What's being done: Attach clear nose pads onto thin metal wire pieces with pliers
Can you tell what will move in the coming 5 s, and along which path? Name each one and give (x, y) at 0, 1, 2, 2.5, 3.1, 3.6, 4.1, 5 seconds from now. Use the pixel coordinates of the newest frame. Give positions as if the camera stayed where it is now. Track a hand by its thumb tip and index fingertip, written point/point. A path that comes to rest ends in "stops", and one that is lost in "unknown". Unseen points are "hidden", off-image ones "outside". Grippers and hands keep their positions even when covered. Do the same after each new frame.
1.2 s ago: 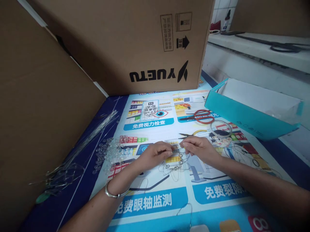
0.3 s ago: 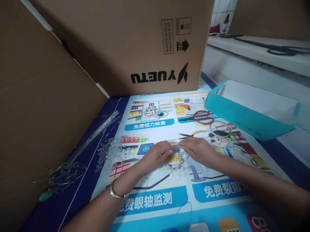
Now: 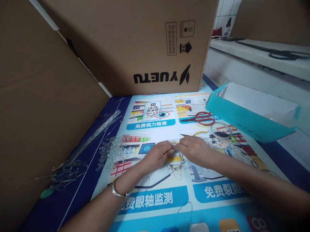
yellow-handled pliers: (192, 135) (192, 135) (192, 135) (192, 135) (192, 135) (192, 135) (192, 138) (190, 151)
right hand: (182, 148)/(182, 151) (179, 157)/(178, 157) (177, 150)/(175, 150) (179, 149)/(177, 149) (178, 152)/(179, 149) (176, 157)/(176, 156) (195, 145)/(191, 135) (194, 156)/(193, 151)

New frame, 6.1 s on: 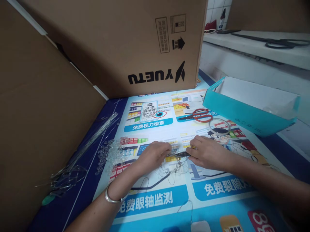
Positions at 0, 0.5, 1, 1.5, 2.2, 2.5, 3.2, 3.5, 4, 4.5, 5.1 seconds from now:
left hand: (170, 151)/(171, 153) (171, 152)/(172, 155) (172, 152)/(172, 154) (168, 156)/(169, 158) (167, 162)/(168, 163) (167, 160)/(168, 159) (169, 156)/(172, 157) (169, 153)/(170, 156) (168, 151)/(170, 154) stops

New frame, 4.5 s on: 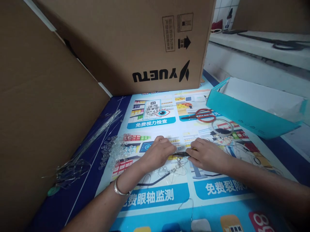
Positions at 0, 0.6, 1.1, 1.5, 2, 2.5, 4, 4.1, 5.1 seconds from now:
right hand: (191, 158)/(189, 154) (190, 158)/(188, 154) (190, 159)/(189, 155) (190, 160)/(188, 155) (189, 160)/(188, 158) (189, 160)/(188, 157) (190, 160)/(190, 159) stops

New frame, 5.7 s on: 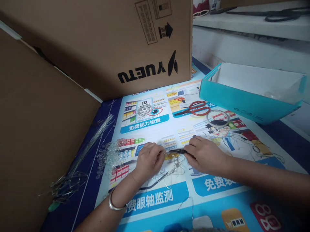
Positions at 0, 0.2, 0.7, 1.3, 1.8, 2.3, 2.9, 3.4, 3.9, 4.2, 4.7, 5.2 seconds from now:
thin wire piece with clear nose pads: (173, 165) (173, 165) (174, 167) (174, 167) (176, 167) (175, 169) (173, 172) (171, 174) stops
yellow-handled pliers: (182, 151) (181, 152) (181, 155) (180, 154) (183, 154) (182, 156) (181, 159) (178, 163) stops
left hand: (163, 152)/(164, 154) (163, 153)/(163, 153) (165, 155)/(165, 158) (164, 162)/(167, 162) (167, 162)/(167, 162) (165, 159)/(169, 159) (167, 160)/(169, 162) (166, 159)/(167, 162) (166, 160)/(168, 162) (166, 159)/(167, 161) (165, 157)/(165, 158) (164, 157)/(164, 160)
right hand: (187, 154)/(188, 153) (187, 155)/(188, 153) (186, 159)/(186, 155) (188, 158)/(187, 155) (189, 158)/(190, 154) (190, 160)/(187, 154) (188, 162)/(187, 158) (186, 164)/(187, 163) (185, 166)/(187, 166) (187, 168)/(188, 165) (185, 169)/(185, 164) (184, 169)/(184, 164)

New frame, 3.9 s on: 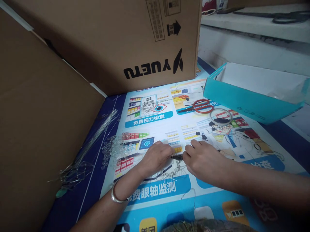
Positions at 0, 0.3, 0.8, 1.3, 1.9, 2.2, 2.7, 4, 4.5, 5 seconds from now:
left hand: (170, 154)/(172, 156) (170, 153)/(170, 155) (169, 151)/(169, 152) (168, 151)/(168, 154) (168, 151)/(167, 153) (168, 151)/(167, 153) (168, 151)/(167, 153) (166, 155)/(169, 157) stops

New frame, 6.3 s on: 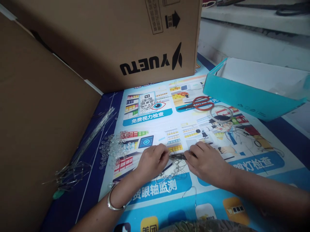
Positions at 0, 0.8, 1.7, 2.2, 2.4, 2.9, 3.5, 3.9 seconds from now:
left hand: (166, 153)/(166, 154) (166, 153)/(165, 154) (166, 152)/(165, 153) (165, 159)/(168, 158) (165, 162)/(168, 160) (167, 168)/(170, 168) (167, 168)/(168, 172) (168, 168)/(168, 170)
right hand: (189, 160)/(187, 155) (189, 163)/(187, 157) (189, 162)/(187, 155) (191, 161)/(187, 154) (190, 161)/(187, 154) (192, 160)/(187, 155) (191, 164)/(183, 156) (191, 167)/(183, 158)

